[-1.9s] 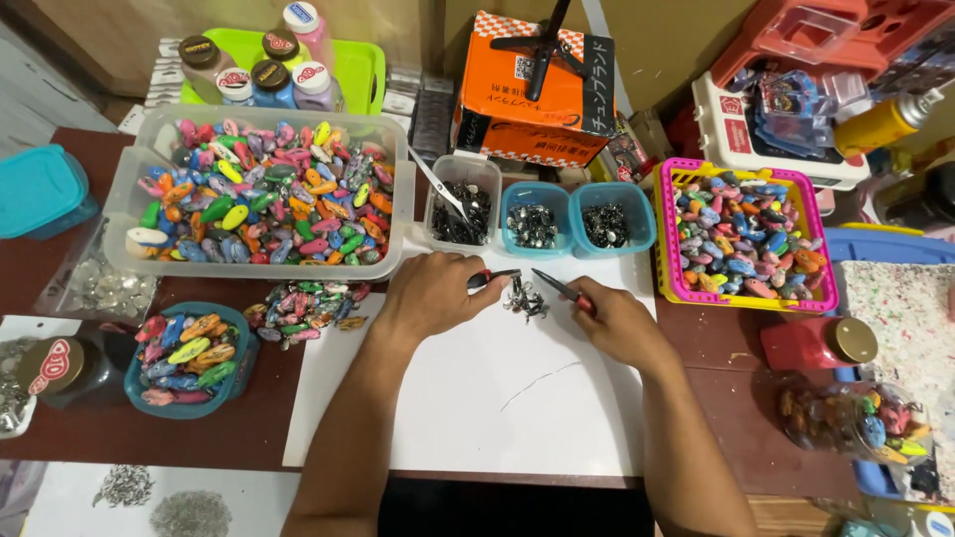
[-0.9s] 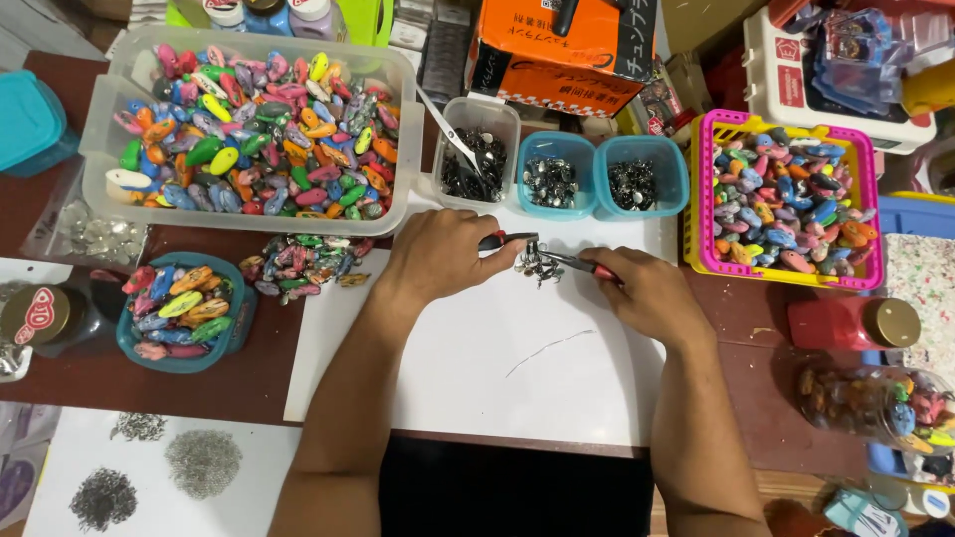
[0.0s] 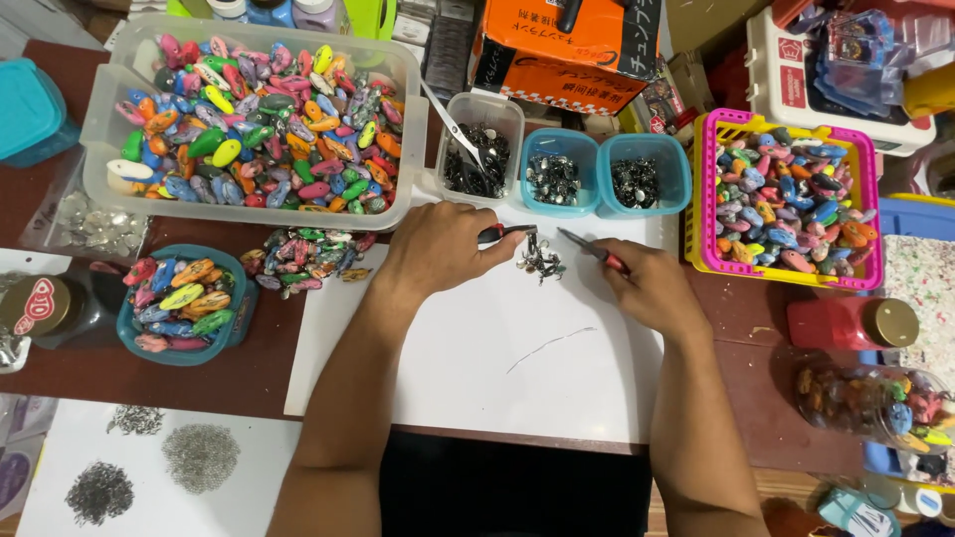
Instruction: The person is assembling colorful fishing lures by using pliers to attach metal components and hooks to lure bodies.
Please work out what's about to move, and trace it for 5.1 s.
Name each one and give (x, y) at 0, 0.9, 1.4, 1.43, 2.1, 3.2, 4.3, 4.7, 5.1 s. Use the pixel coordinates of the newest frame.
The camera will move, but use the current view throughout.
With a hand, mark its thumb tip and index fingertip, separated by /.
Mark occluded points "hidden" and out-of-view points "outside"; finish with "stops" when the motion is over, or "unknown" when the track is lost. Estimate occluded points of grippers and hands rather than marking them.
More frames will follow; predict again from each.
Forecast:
red and black pliers: (495, 233) (515, 243) (508, 229) (508, 228) (497, 237) (503, 241) (439, 251) stops
red and black needle-nose pliers: (600, 254) (578, 273) (619, 254) (621, 252) (628, 260) (634, 270) (631, 255) (620, 255) (609, 253)
small metal swivel with blade: (533, 240) (546, 245) (575, 230) (575, 228) (582, 228) (586, 231) (552, 231) stops
left hand: (518, 237)/(483, 240) (535, 244)/(503, 246) (512, 236)/(488, 227) (511, 237)/(487, 227) (502, 252)/(481, 234) (501, 241)/(481, 234) (547, 218)/(551, 222) stops
right hand: (608, 272)/(592, 256) (547, 268)/(553, 260) (583, 246)/(582, 243) (583, 245)/(583, 242) (585, 243)/(589, 239) (590, 247)/(594, 245) (593, 247)/(592, 239) (586, 249)/(583, 240) (582, 254)/(576, 245)

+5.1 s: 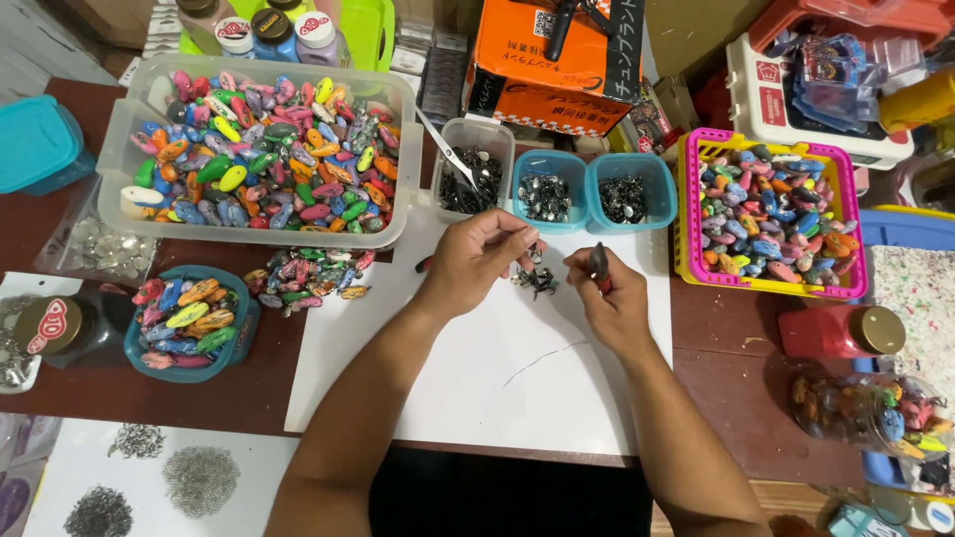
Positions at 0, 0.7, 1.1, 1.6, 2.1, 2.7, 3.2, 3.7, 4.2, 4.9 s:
red and black needle-nose pliers: (600, 268) (583, 270) (584, 273) (596, 277) (621, 249) (640, 216) (596, 245) (587, 254) (582, 261) (593, 258)
small metal swivel with blade: (539, 246) (535, 254) (535, 253) (553, 262) (564, 256) hidden hidden hidden hidden hidden
left hand: (533, 235)/(535, 237) (535, 236)/(534, 240) (539, 237)/(535, 241) (553, 248)/(552, 246) (533, 244)/(536, 238) (509, 265)/(507, 269) (522, 272)/(523, 276) (523, 272)/(519, 277) (546, 259)/(545, 251) (549, 262)/(547, 256)
right hand: (574, 270)/(568, 261) (595, 279)/(586, 263) (591, 283)/(585, 270) (554, 275)/(557, 260) (567, 261)/(567, 267) (591, 219)/(587, 215) (560, 254)/(560, 245) (560, 258)/(557, 247) (548, 272)/(549, 254) (555, 262)/(555, 251)

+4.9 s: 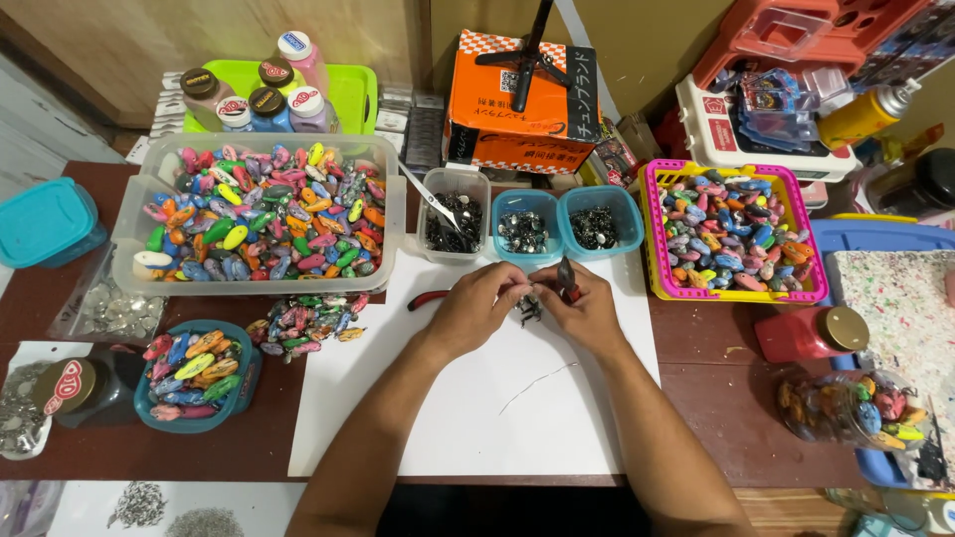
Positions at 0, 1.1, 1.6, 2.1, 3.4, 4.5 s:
red and black pliers: (428, 297) (428, 297) (428, 297) (428, 297) (419, 301) (500, 277)
red and black needle-nose pliers: (567, 282) (584, 285) (597, 279) (562, 281) (576, 277) (586, 275)
left hand: (526, 288)/(524, 283) (522, 290)/(524, 281) (516, 289)/(519, 281) (512, 281)/(513, 270) (502, 304)/(497, 281) (500, 295)/(504, 284)

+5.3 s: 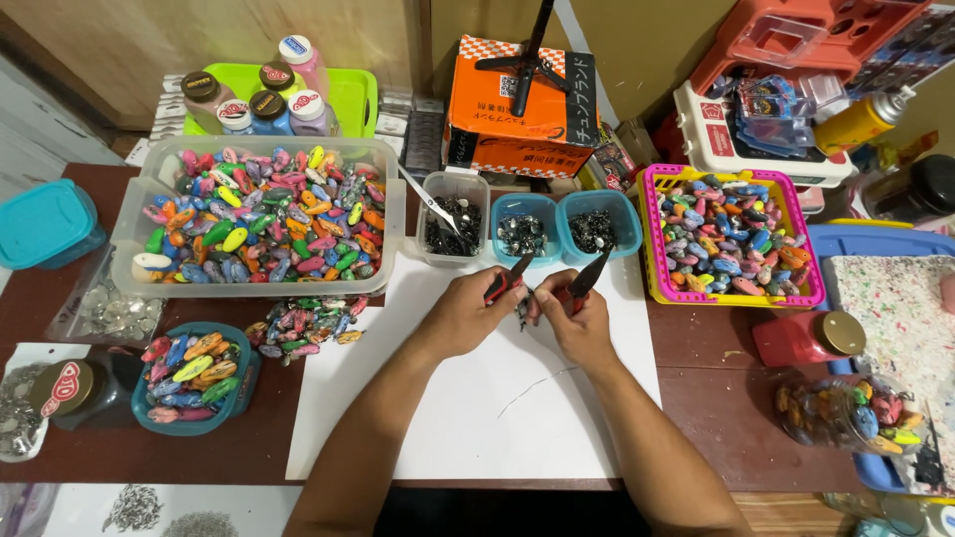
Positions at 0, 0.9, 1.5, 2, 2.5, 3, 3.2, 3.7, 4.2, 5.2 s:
red and black pliers: (501, 283) (495, 274) (486, 267) (506, 282) (506, 289) stops
red and black needle-nose pliers: (582, 283) (572, 288) (570, 289) (574, 313) (590, 313) (594, 314) (594, 312) (591, 315) (590, 314) (585, 307)
small metal swivel with blade: (528, 297) (522, 293) (522, 290) (532, 299) (545, 293) (546, 290) stops
left hand: (518, 290)/(519, 290) (513, 284)/(513, 288) (507, 272)/(505, 277) (522, 289)/(516, 298) (524, 293)/(516, 306) (524, 297)/(506, 311) (523, 297)/(505, 311) (523, 297)/(505, 304) (521, 297)/(501, 304) (517, 295)/(495, 300)
right hand: (537, 292)/(537, 293) (527, 302)/(528, 286) (533, 301)/(532, 282) (534, 310)/(537, 301) (553, 301)/(553, 304) (554, 301)/(558, 305) (552, 300)/(557, 304) (551, 302)/(555, 303) (551, 302)/(553, 303) (545, 300)/(547, 300)

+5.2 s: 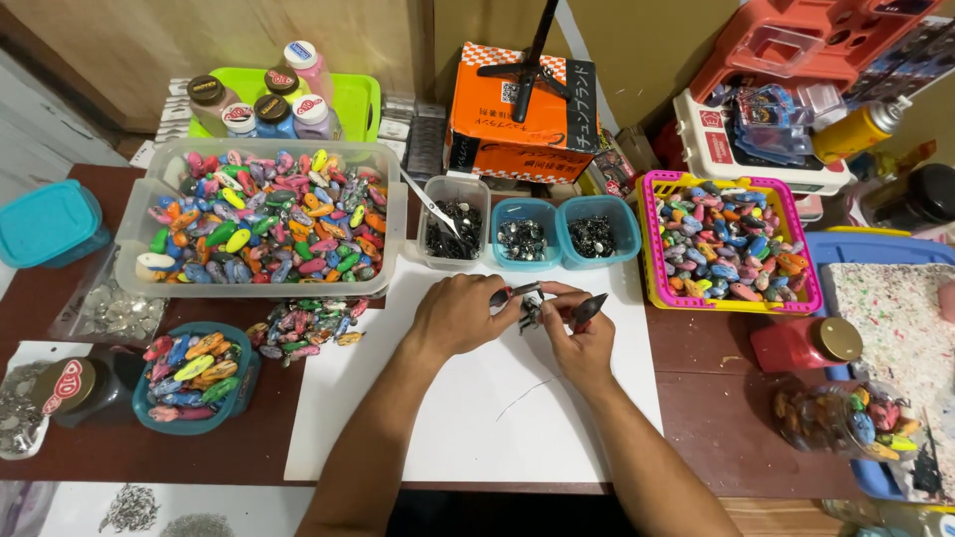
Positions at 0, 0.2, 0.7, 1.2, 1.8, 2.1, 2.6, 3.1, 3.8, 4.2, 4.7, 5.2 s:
red and black pliers: (506, 295) (503, 294) (475, 280) (462, 278) (459, 277) (463, 281) (466, 281) (464, 282) (470, 293) stops
red and black needle-nose pliers: (585, 312) (582, 310) (554, 297) (535, 310) (521, 319) (516, 315) (518, 315) (514, 316) (562, 300) (556, 302) (568, 307) (565, 311)
small metal swivel with blade: (540, 292) (537, 292) (512, 277) (500, 277) (497, 274) (498, 277) (503, 274) (501, 275) (505, 295) stops
left hand: (518, 299)/(496, 304) (520, 300)/(496, 302) (495, 281)/(469, 287) (485, 277)/(460, 284) (481, 277)/(454, 287) (486, 281)/(458, 290) (490, 281)/(463, 286) (487, 284)/(462, 284) (491, 298)/(463, 301) stops
right hand: (545, 304)/(547, 305) (543, 304)/(543, 304) (541, 320)/(531, 286) (536, 332)/(530, 274) (528, 350)/(513, 290) (519, 344)/(509, 283) (522, 334)/(514, 284) (517, 336)/(515, 283) (549, 311)/(538, 295) (552, 314)/(545, 304) (575, 321)/(561, 303) (572, 320)/(555, 301)

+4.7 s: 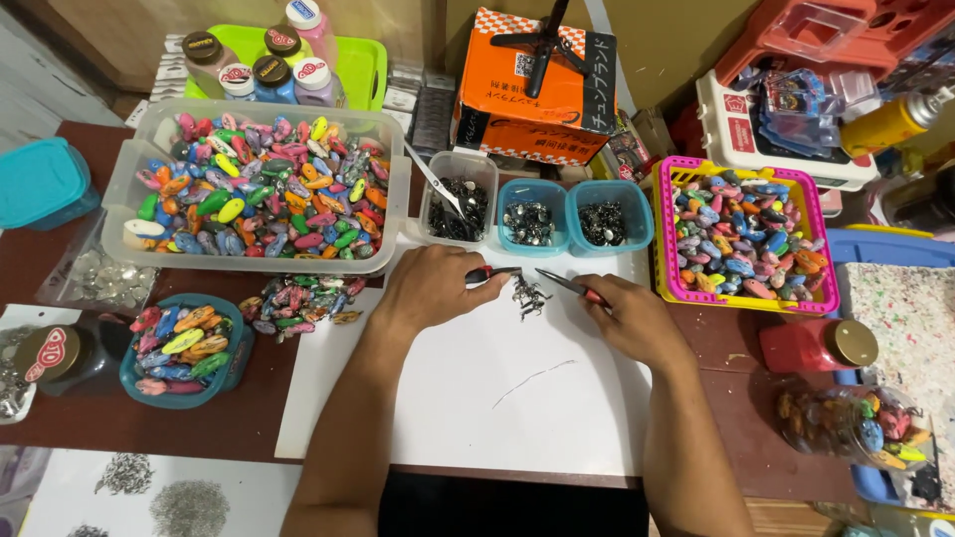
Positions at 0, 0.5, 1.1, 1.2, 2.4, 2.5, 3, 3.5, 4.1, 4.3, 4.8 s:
red and black needle-nose pliers: (580, 291) (577, 295) (580, 296) (579, 295) (573, 304) (576, 303) (571, 300) (550, 305) stops
right hand: (587, 306)/(574, 287) (584, 305)/(567, 285) (583, 307)/(567, 286) (584, 307)/(568, 285) (583, 318)/(573, 306) (584, 316)/(569, 300) (550, 312)/(551, 294) (530, 312)/(534, 302) (532, 308)/(537, 299) stops

